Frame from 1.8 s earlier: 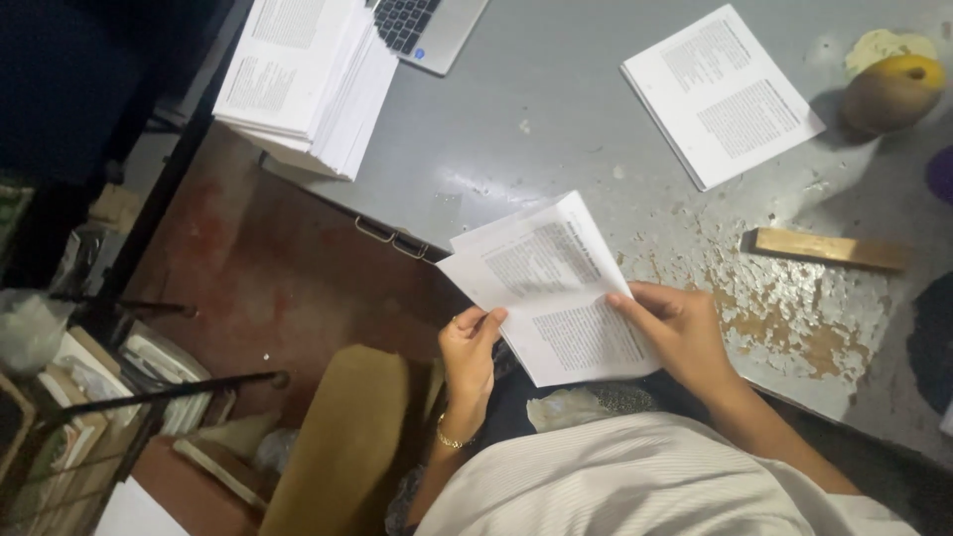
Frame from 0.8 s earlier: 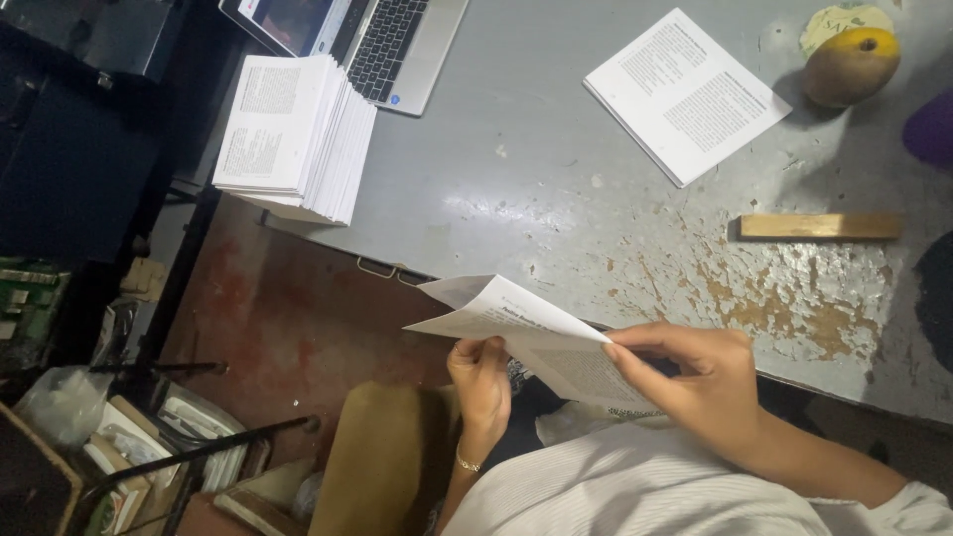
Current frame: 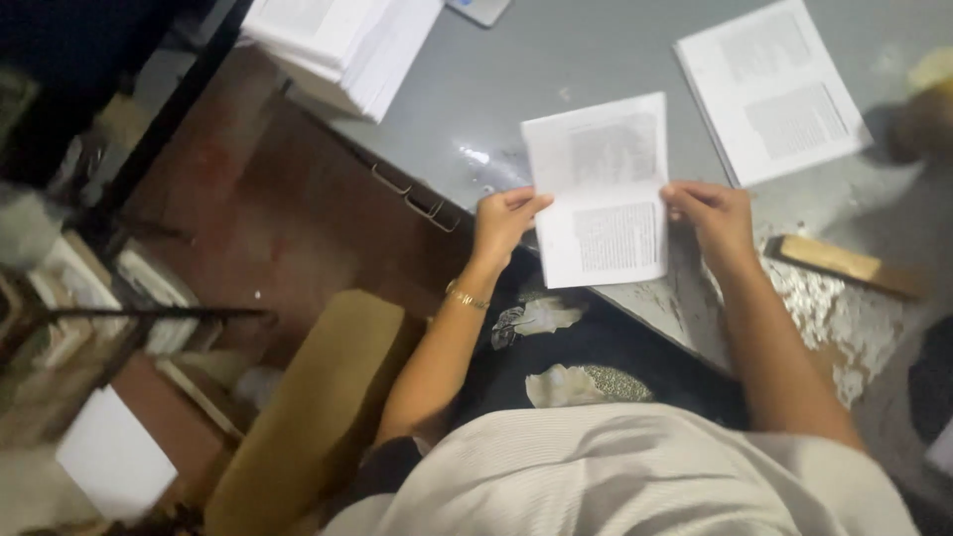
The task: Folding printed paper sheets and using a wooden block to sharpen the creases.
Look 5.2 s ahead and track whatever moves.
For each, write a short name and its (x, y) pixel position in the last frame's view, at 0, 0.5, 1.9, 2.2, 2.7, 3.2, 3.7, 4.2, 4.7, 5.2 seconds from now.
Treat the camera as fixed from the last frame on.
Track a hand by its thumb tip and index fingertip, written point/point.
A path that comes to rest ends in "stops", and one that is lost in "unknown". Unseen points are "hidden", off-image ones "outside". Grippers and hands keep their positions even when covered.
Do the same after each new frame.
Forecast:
folded printed text sheet: (599, 192) (603, 193) (610, 203) (606, 203) (613, 209) (682, 278) (684, 280) (684, 287) (699, 267) (779, 104)
wooden block: (849, 266) (849, 266) (849, 266) (832, 276) (710, 237) (764, 356) (763, 352) (873, 263) (861, 264) (861, 264)
left hand: (554, 195)/(539, 188) (556, 191)/(539, 185) (616, 234)/(655, 220) (626, 242)/(651, 218) (633, 253)/(641, 180) (678, 328)/(716, 254) (677, 334)/(714, 241) (677, 334)/(719, 259) (505, 233)/(509, 216) (461, 244)/(466, 230)
right hand: (663, 189)/(667, 184) (656, 191)/(660, 186) (689, 205)/(695, 203) (797, 296)/(807, 258) (693, 237)/(669, 231) (747, 365)/(717, 348) (746, 357)/(716, 334) (839, 259)/(857, 224) (758, 323)/(710, 296) (837, 186)/(773, 177)

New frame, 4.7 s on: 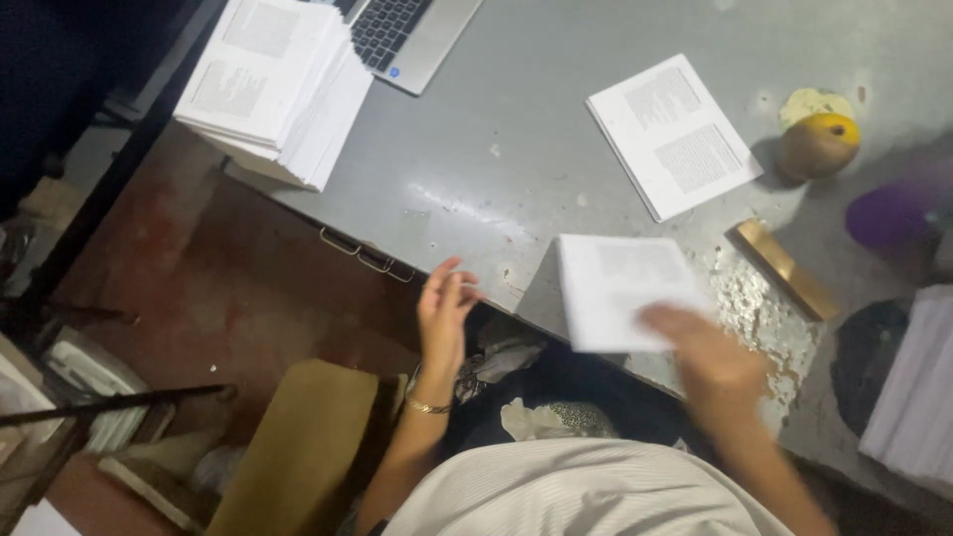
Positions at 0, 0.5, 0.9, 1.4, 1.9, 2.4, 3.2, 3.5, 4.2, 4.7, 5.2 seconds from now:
folded printed text sheet: (631, 293) (682, 139) (669, 128) stops
folded printed sheet with black picture: (253, 63) (253, 63) (253, 63) (253, 63) (261, 65) (336, 121) (526, 251) (545, 267) (546, 267) (603, 270) (579, 271)
left hand: (457, 279)/(460, 263) (417, 294)/(420, 280) (419, 267)/(423, 257) (226, 98)/(201, 89) (266, 105)/(177, 107) (280, 185)/(256, 173) (485, 308)/(500, 313) (514, 323)/(493, 316) (494, 312)/(482, 311) (612, 324)/(605, 279) (610, 301)/(605, 256)
right hand: (692, 337)/(648, 318) (742, 205)/(689, 202) (618, 213)/(634, 171) (628, 201)/(630, 166) (623, 203)/(625, 168) (625, 203)/(643, 164) (660, 264)/(642, 244) (565, 333)/(609, 273) (546, 352)/(556, 297) (649, 331)/(653, 311) (605, 323)/(620, 306)

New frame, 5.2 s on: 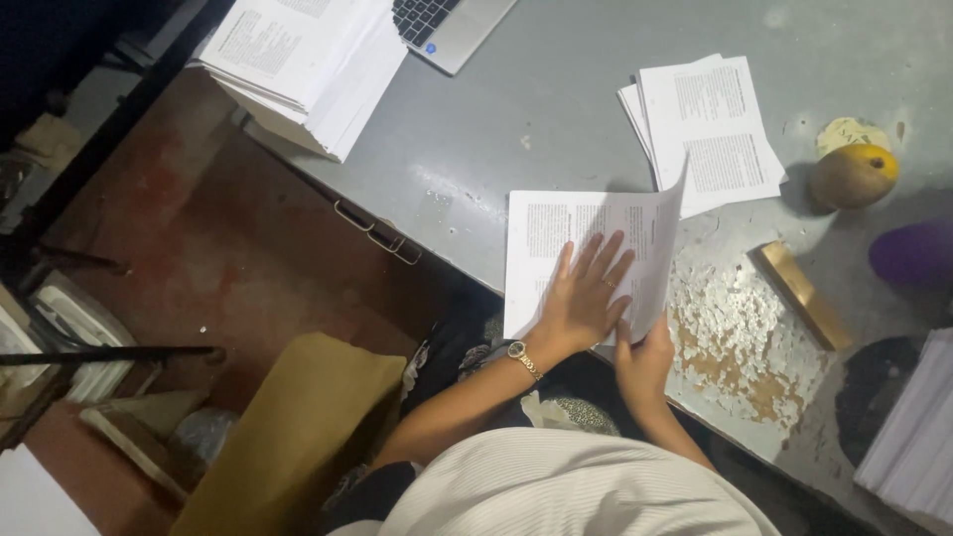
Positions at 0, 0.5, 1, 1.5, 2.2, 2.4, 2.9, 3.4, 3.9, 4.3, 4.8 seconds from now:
folded printed sheet with black picture: (599, 265) (565, 271) (556, 284) (563, 287) (556, 316) (557, 321) (559, 329) (580, 258) (592, 228) stops
left hand: (630, 298)/(630, 252) (511, 301)/(498, 293) (520, 294)/(506, 288) (524, 303)/(506, 293) (499, 318)/(491, 313) (495, 319)/(488, 315) (500, 323)/(496, 317) (526, 268)/(505, 259) (545, 233)/(527, 224) (542, 234)/(523, 218) (539, 237)/(537, 213)
right hand: (620, 320)/(638, 304) (608, 316)/(598, 282) (601, 328)/(573, 297) (602, 325)/(626, 287) (633, 346)/(637, 342) (635, 359)/(634, 350) (641, 369)/(637, 358) (652, 266)/(649, 264) (640, 232)/(643, 232) (636, 240)/(639, 239) (636, 242)/(640, 241)

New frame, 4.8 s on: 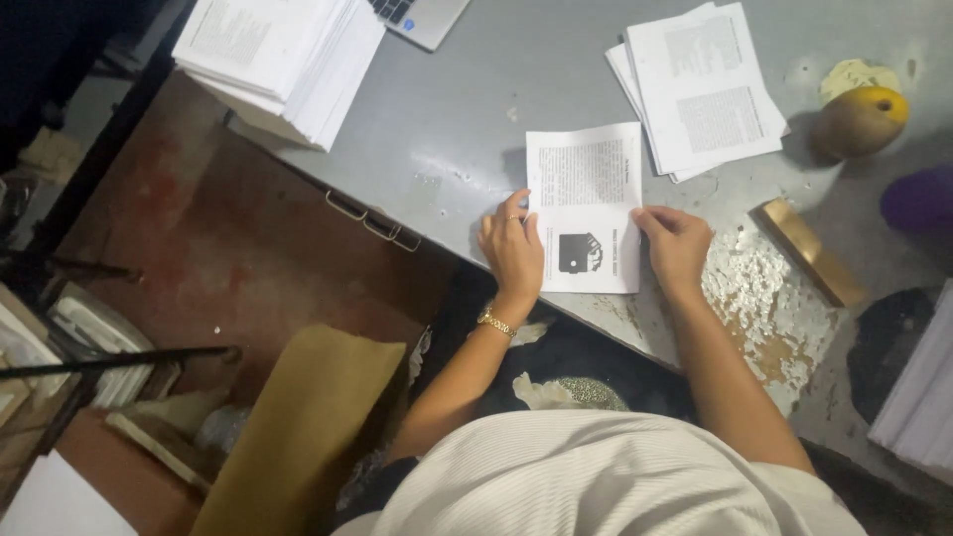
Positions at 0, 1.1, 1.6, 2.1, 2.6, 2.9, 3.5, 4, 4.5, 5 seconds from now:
folded printed sheet with black picture: (585, 208) (581, 220) (585, 223) (583, 236) (615, 276) (616, 279) (600, 276) (688, 97) stops
folded printed text sheet: (253, 27) (253, 27) (253, 27) (253, 27) (253, 27) (253, 27) (253, 27) (253, 27) (253, 27) outside
wooden block: (810, 252) (810, 252) (799, 251) (677, 288) (713, 326) (793, 235) (794, 252) stops
left hand: (533, 216)/(528, 192) (596, 250)/(628, 236) (612, 272)/(632, 252) (608, 290)/(620, 236) (625, 335)/(647, 283) (623, 342)/(642, 294) (512, 282)/(510, 274) (407, 285)/(413, 269) (218, 57)/(196, 47) (256, 47)/(167, 30)
right hand: (634, 213)/(637, 212) (631, 230)/(661, 200) (760, 257)/(783, 223) (660, 296)/(633, 289) (696, 328)/(671, 315) (772, 218)/(760, 201) (694, 271)/(695, 277) (660, 139)/(680, 107) (635, 153)/(662, 110) (638, 151)/(665, 113)

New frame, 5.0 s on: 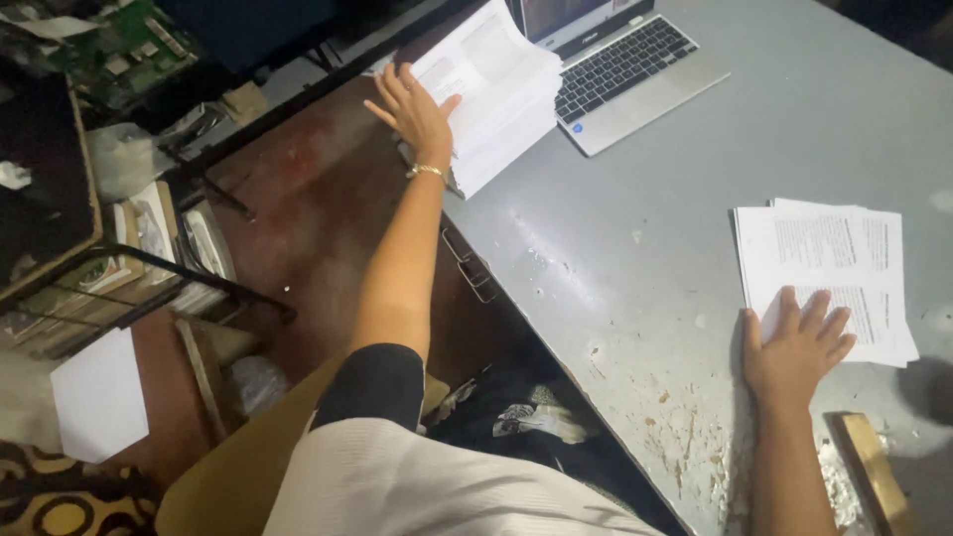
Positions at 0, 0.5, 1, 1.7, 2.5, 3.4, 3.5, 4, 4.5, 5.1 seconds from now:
folded printed text sheet: (479, 71) (585, 255) (636, 402) (614, 381) (643, 378) (592, 382) (591, 385) (592, 385) (601, 402) (589, 418)
left hand: (458, 98)/(405, 66) (491, 257)/(479, 243) (555, 345)/(548, 315) (569, 341)/(553, 320) (657, 413)/(644, 351) (563, 391)/(562, 368) (548, 372)/(554, 367) (547, 371)/(547, 366) (553, 384)/(549, 381) (532, 380)/(531, 381)
right hand: (751, 312)/(790, 289) (774, 328)/(811, 297) (732, 430)/(753, 383) (615, 487)/(645, 405) (708, 440)/(717, 432) (639, 435)/(634, 406) (624, 434)/(612, 404) (646, 450)/(675, 400) (640, 441)/(659, 431) (668, 484)/(671, 470)

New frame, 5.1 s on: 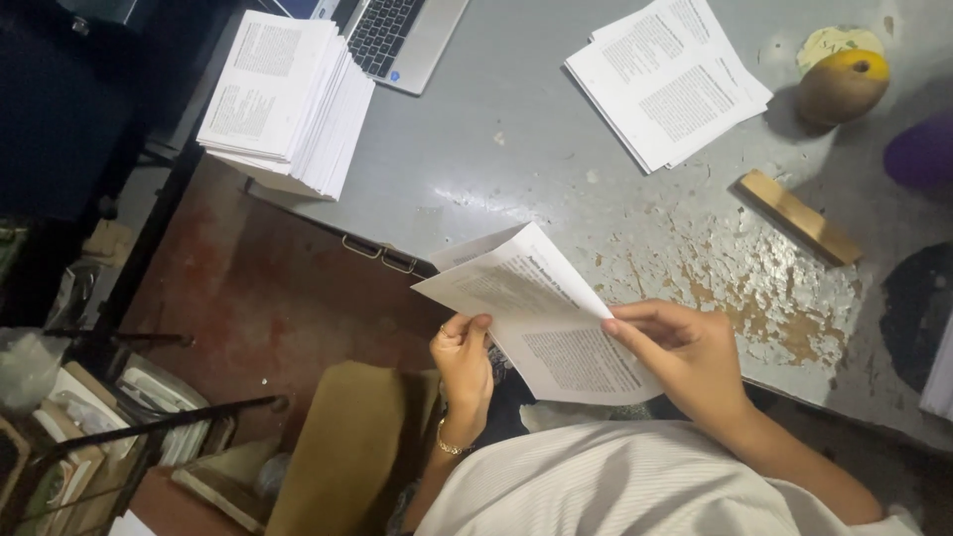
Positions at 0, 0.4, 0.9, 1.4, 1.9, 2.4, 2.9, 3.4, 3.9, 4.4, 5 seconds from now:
folded printed text sheet: (539, 316) (538, 329) (536, 331) (553, 226) (559, 221) (564, 224) (568, 228) (565, 228) (563, 234) (596, 276) (596, 279)
wooden block: (800, 217) (800, 217) (800, 217) (800, 217) (800, 217) (800, 217) (800, 217) (800, 217) (647, 230) (698, 294) (686, 292)
left hand: (483, 316)/(483, 318) (487, 323)/(487, 333) (486, 323)/(485, 334) (512, 230)/(496, 229) (514, 220)/(501, 213) (516, 223)/(489, 208) (583, 248)/(588, 234) (587, 253)/(587, 236) (585, 261)/(580, 232) (607, 308)/(609, 272) (610, 310)/(610, 270)
right hand: (607, 327)/(604, 314) (610, 346)/(608, 336) (614, 347)/(613, 337) (622, 219)/(618, 210) (610, 215)/(612, 205) (617, 217)/(620, 209) (625, 224)/(632, 221) (697, 237)/(703, 232) (637, 238)/(618, 231) (692, 303)/(665, 289) (678, 288)/(662, 285)

